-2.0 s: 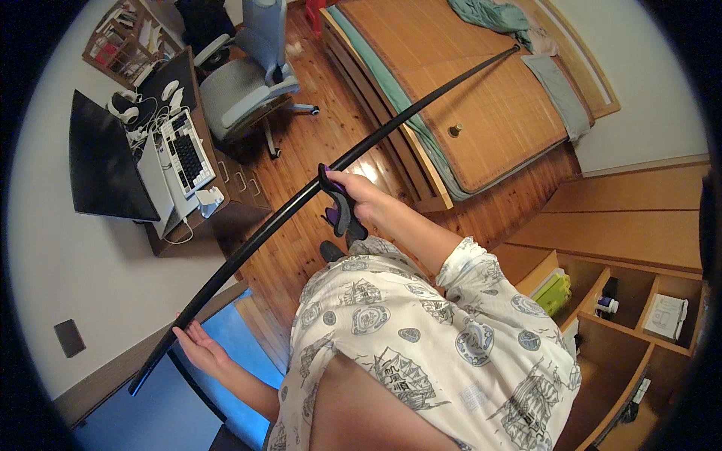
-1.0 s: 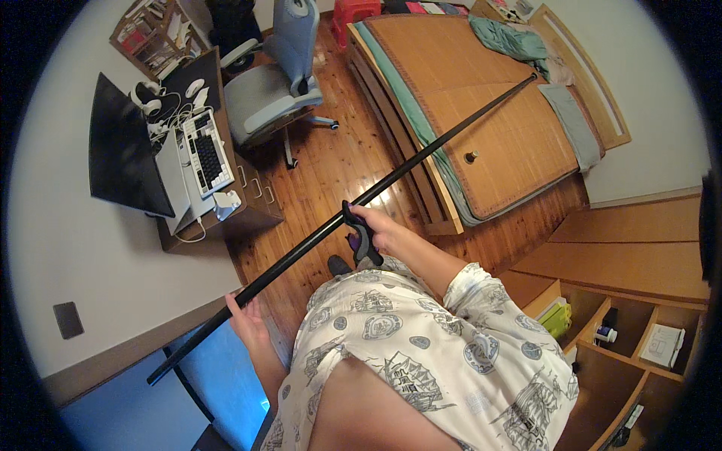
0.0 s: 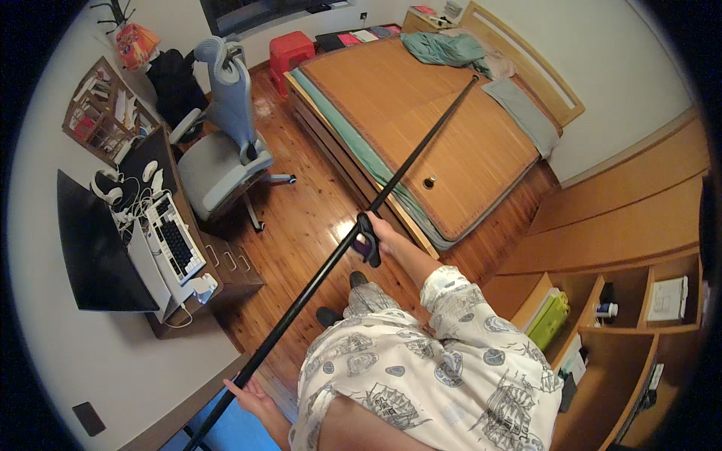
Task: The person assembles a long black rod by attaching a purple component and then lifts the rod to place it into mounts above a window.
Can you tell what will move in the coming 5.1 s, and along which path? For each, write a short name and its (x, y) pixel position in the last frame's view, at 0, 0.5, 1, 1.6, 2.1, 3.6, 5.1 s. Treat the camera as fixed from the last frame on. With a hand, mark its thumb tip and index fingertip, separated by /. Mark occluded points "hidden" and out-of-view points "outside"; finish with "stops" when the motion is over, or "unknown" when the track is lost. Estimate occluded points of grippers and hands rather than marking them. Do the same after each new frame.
long black curtain rod: (352, 237) (352, 240) (369, 203) (368, 194) (397, 182) (406, 260) (377, 205)
purple and gray cloth: (367, 241) (366, 249) (389, 204) (380, 215) (419, 208) (473, 181) (473, 181)
black and brass finial: (475, 78) (475, 67) (481, 62) (496, 70) (504, 64) (479, 61) (506, 29)
left hand: (225, 381)/(238, 375) (264, 341)/(272, 330) (250, 337)/(257, 328) (257, 296)/(267, 283) (351, 244)/(351, 234) (396, 284)/(396, 270) (387, 209)/(379, 207)
right hand: (367, 210)/(361, 224) (352, 228)/(350, 244) (382, 180)/(375, 190) (373, 179)/(364, 189) (390, 182)/(376, 191) (448, 122)/(452, 129) (339, 269)/(328, 274)

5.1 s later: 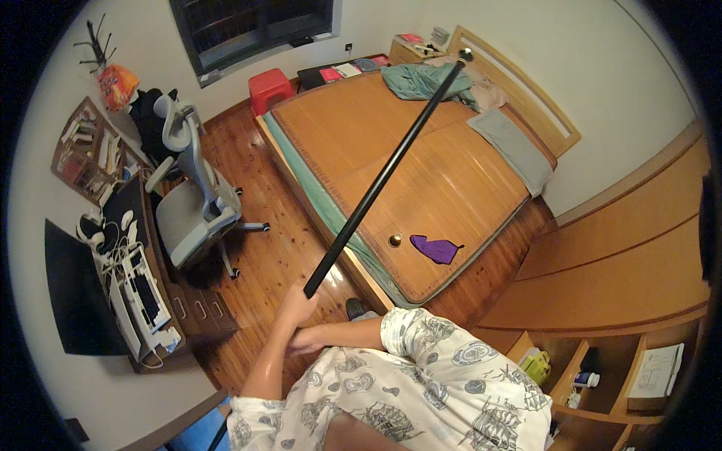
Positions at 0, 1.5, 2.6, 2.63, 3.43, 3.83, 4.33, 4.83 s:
long black curtain rod: (314, 284) (301, 322) (302, 334) (303, 334) (303, 326) (305, 337) (299, 344) (296, 345)
black and brass finial: (465, 58) (469, 36) (479, 65) (477, 66) (436, 126) (443, 135) (438, 139) (461, 138)
left hand: (318, 294)/(312, 289) (275, 376)/(274, 376) (277, 383)/(276, 378) (277, 382)/(275, 375) (290, 352)/(291, 354) (297, 354)/(295, 359) (297, 356)/(293, 358) (293, 360)/(289, 363)
right hand: (278, 345)/(272, 347) (454, 35)/(454, 44) (471, 64)/(468, 73) (466, 65)/(464, 75) (438, 128)/(427, 136) (439, 139)/(424, 143) (444, 150)/(426, 149) (466, 145)/(449, 148)

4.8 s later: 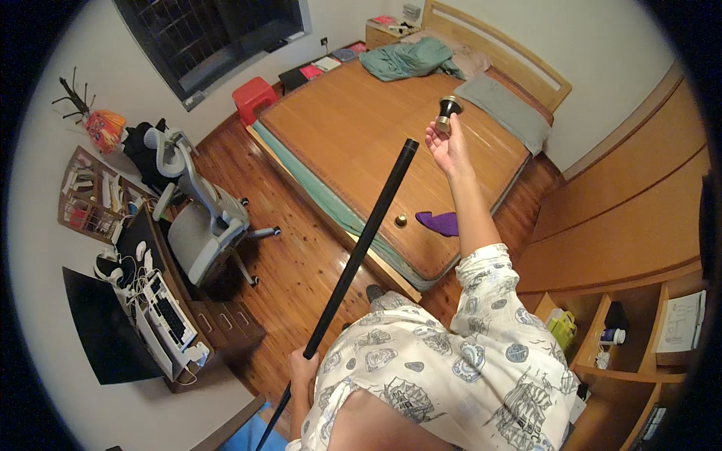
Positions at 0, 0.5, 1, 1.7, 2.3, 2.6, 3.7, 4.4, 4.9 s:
long black curtain rod: (317, 336) (314, 338) (316, 336) (311, 334) (312, 340) (318, 357) (205, 334) (167, 326) (168, 326)
black and brass finial: (448, 110) (426, 226) (420, 244) (421, 249) (412, 241) (401, 234) (184, 252) (146, 232) (148, 234)
black and brass finial: (400, 221) (400, 221) (400, 221) (400, 221) (398, 220) (397, 219) (170, 248) (137, 227) (137, 228)
left hand: (315, 352)/(312, 355) (312, 353)/(309, 353) (309, 350)/(305, 355) (304, 350)/(300, 353) (304, 352)/(301, 355) (310, 362)/(306, 364) (206, 330)/(208, 335) (166, 328)/(164, 333) (166, 329)/(164, 334)
right hand: (454, 117)/(437, 122) (429, 227)/(437, 231) (418, 244)/(426, 239) (416, 250)/(428, 241) (414, 235)/(420, 226) (401, 225)/(404, 218) (180, 241)/(177, 229) (141, 228)/(140, 221) (144, 235)/(139, 220)

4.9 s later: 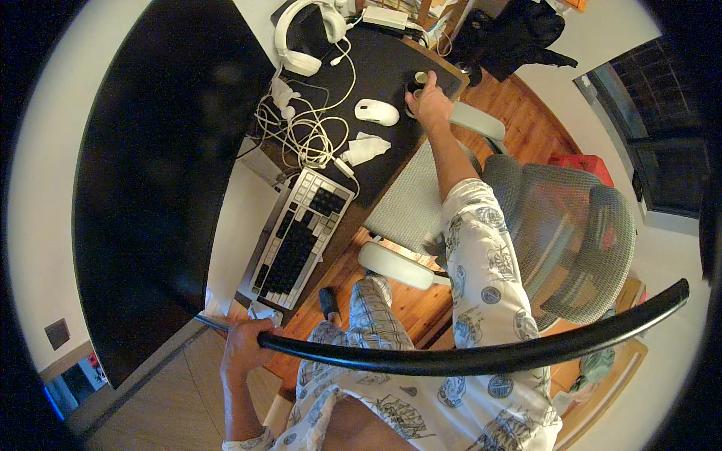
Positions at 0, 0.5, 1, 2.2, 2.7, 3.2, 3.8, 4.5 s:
long black curtain rod: (288, 346) (280, 349) (275, 398) (433, 433) outside outside outside outside
left hand: (278, 338)/(269, 338) (281, 351)/(274, 345) (305, 406)/(297, 394) (294, 411)/(303, 401) outside/(345, 447) outside outside unknown
right hand: (407, 96)/(432, 76) (416, 201)/(432, 185) (329, 413)/(319, 408) (486, 445)/(472, 442) outside/(449, 449) (560, 425)/(558, 418) (609, 415)/(608, 410) (640, 417)/(642, 414)

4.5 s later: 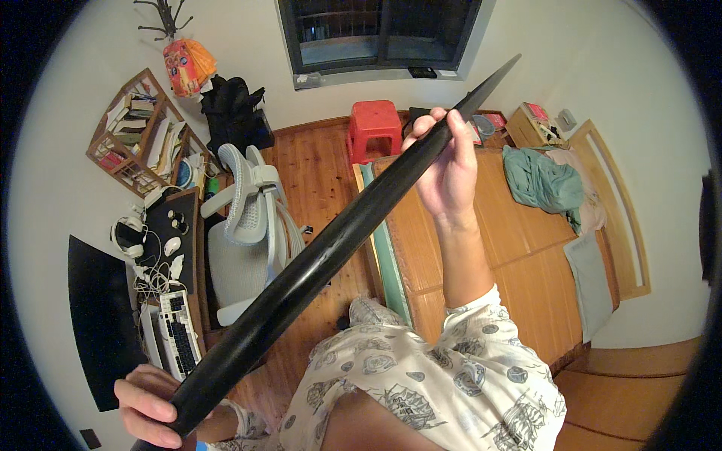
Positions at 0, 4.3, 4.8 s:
long black curtain rod: (333, 248) hidden outside
right hand: (458, 115)/(440, 114) outside outside

